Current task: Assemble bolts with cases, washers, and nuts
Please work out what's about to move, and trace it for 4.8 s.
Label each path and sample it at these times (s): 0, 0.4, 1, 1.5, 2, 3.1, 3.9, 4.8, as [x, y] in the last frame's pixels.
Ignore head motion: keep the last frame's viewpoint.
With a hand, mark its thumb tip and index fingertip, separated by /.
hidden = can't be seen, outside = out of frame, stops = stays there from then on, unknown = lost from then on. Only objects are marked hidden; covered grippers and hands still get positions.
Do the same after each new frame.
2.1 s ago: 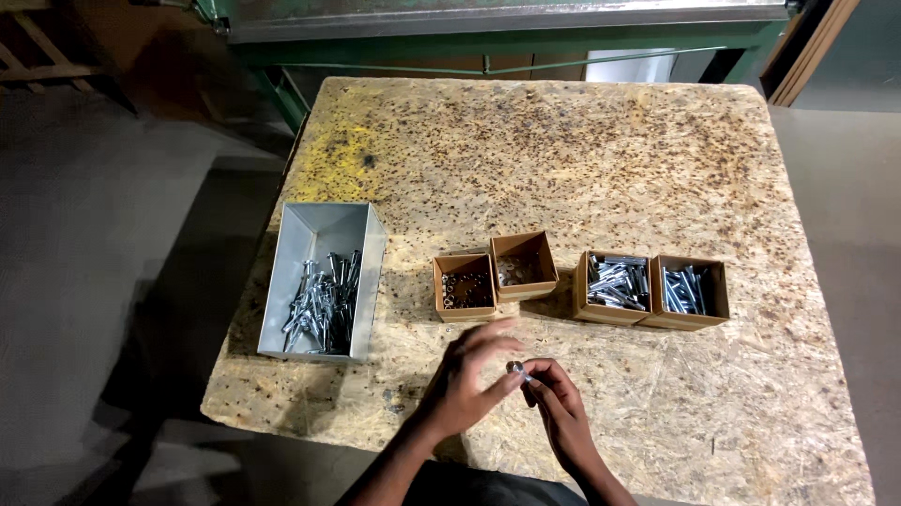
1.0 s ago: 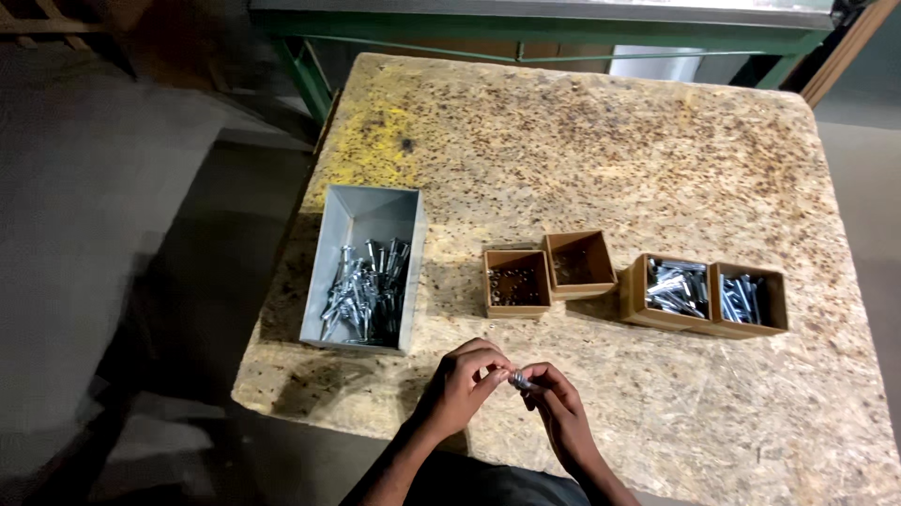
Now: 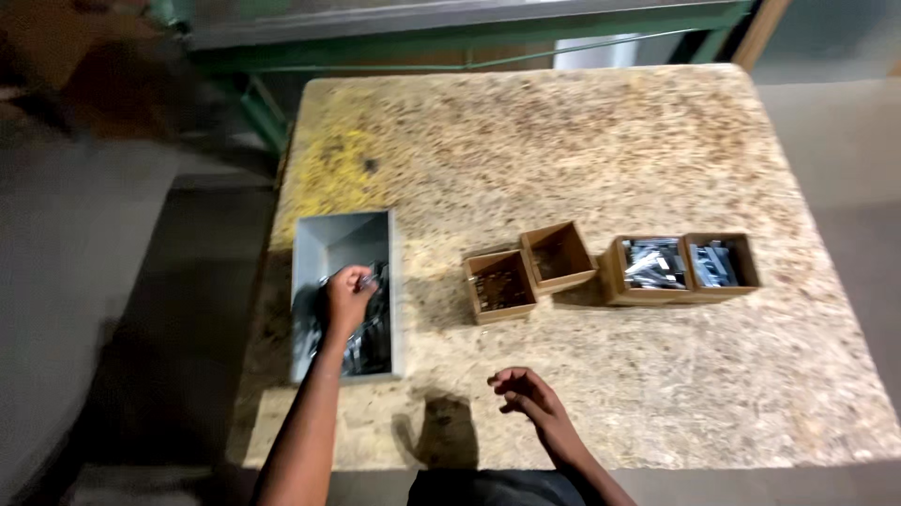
steel bolt: hidden hidden hidden hidden [708, 295] [642, 371] [663, 393] [656, 361]
silver metal sleeve: hidden hidden hidden hidden [665, 279] [638, 369] [659, 391] [653, 360]
left hand: [376, 286]/[372, 271] [391, 267]/[391, 254] [606, 298]/[615, 289] [631, 277]/[631, 269] [653, 275]/[651, 270] [625, 296]/[625, 278] [536, 255]/[533, 268] [651, 341]/[650, 337]
right hand: [509, 391]/[500, 381] [639, 347]/[633, 339] [711, 274]/[722, 276] [714, 274]/[720, 272] [730, 306]/[720, 296] [654, 364]/[648, 372] [670, 397]/[661, 392] [658, 366]/[648, 357]

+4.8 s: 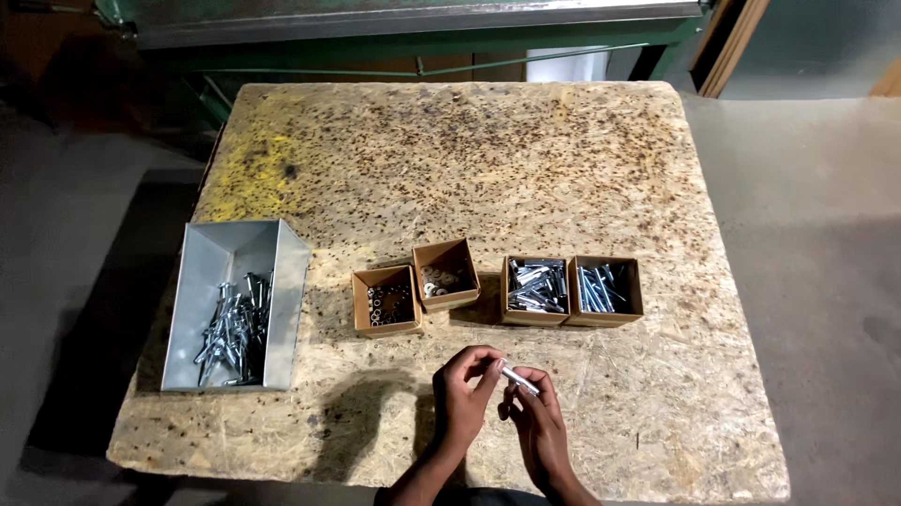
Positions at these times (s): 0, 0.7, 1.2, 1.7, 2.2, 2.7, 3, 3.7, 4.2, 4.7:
steel bolt: [521, 381] [506, 367] [495, 361] [487, 364] [457, 375] [424, 375] [414, 376] [391, 384] [374, 387] [340, 392]
silver metal sleeve: [518, 379] [504, 366] [495, 361] [487, 364] [455, 373] [424, 375] [414, 376] [391, 384] [374, 387] [340, 392]
flat steel washer: [500, 364] [491, 358] [491, 354] [477, 355] [439, 364] [410, 365] [400, 367] [378, 378] [361, 381] [326, 383]
small steel nut: hidden hidden hidden hidden [418, 363] [407, 364] [369, 371] [346, 383] [358, 380] [324, 382]
left hand: [501, 361]/[502, 358] [477, 371]/[488, 357] [405, 297]/[409, 302] [439, 314]/[439, 314] [421, 360]/[422, 362] [381, 389]/[389, 341] [370, 380]/[372, 348] [337, 383]/[350, 374] [301, 387]/[329, 368] [322, 391]/[328, 378]
right hand: [521, 386]/[515, 376] [512, 375]/[507, 363] [504, 370]/[502, 363] [490, 374]/[488, 365] [458, 381]/[455, 374] [425, 384]/[423, 374] [416, 386]/[415, 374] [395, 391]/[391, 382] [377, 393]/[374, 389] [343, 396]/[339, 392]

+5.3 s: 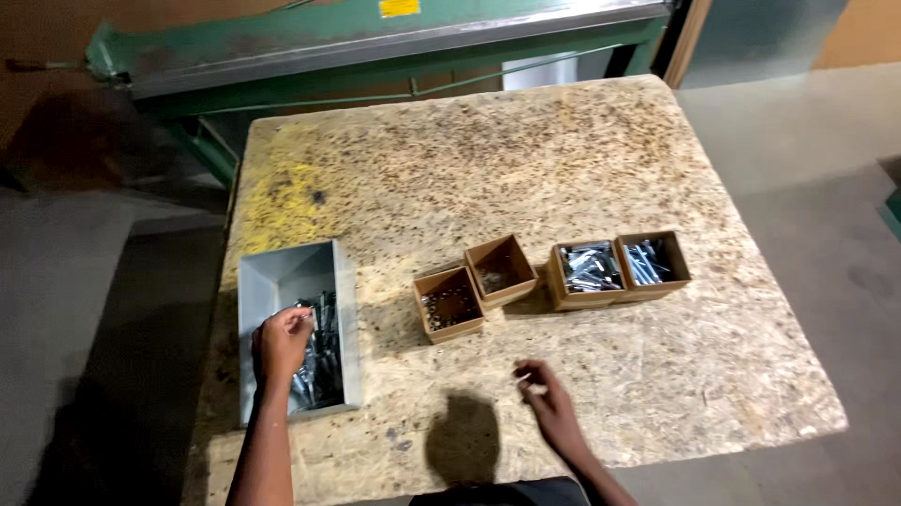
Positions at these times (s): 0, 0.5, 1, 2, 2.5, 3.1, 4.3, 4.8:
steel bolt: hidden hidden hidden [600, 317] [623, 345] [590, 328] [590, 407] [589, 388]
silver metal sleeve: hidden hidden hidden hidden hidden [564, 313] [587, 404] [586, 386]
left hand: [308, 321]/[311, 314] [380, 322]/[358, 296] [418, 312]/[410, 304] [544, 278]/[552, 266] [549, 251]/[560, 250] [547, 307]/[553, 306] [479, 281]/[484, 280] [477, 280]/[485, 277]
right hand: [521, 387]/[517, 371] [652, 282]/[644, 268] [635, 270]/[638, 266] [605, 326]/[608, 320] [628, 355]/[626, 349] [606, 339]/[597, 333] [596, 406]/[588, 405] [592, 396]/[585, 387]

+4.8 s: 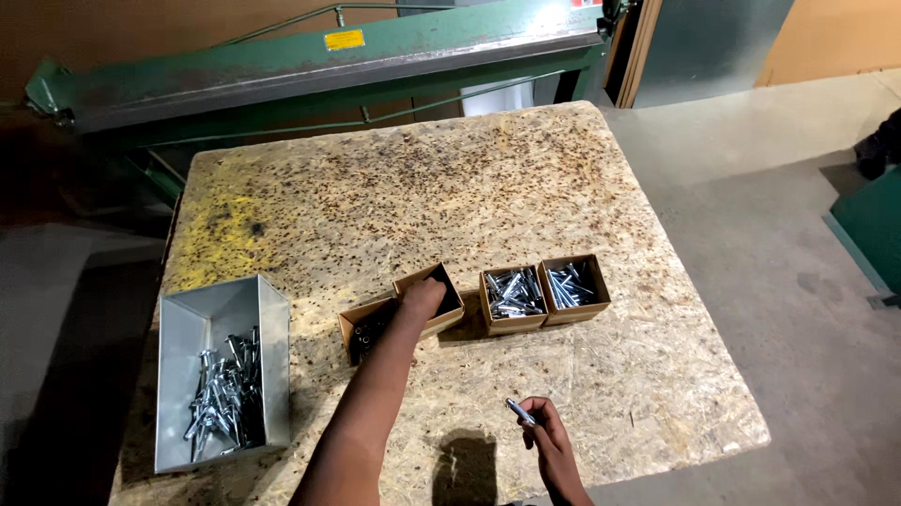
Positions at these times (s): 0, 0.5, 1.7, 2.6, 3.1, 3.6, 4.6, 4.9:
steel bolt: [522, 413] [518, 405] [485, 394] [499, 403] [488, 403] [473, 407] stops
silver metal sleeve: [520, 410] [517, 403] [485, 394] [499, 404] [488, 403] [473, 407] stops
flat steel washer: hidden hidden [469, 391] [499, 397] [481, 395] [460, 402] stops
left hand: [423, 305]/[432, 302] [432, 310]/[438, 307] [461, 401]/[472, 389] [391, 330]/[398, 333] [460, 389]/[461, 385] [449, 396]/[456, 398] [452, 400]/[454, 397] [452, 399]/[445, 396]
right hand: [526, 421]/[519, 412] [515, 411]/[517, 404] [482, 403]/[481, 392] [506, 413]/[504, 402] [489, 413]/[488, 404] [474, 415]/[471, 408] stops

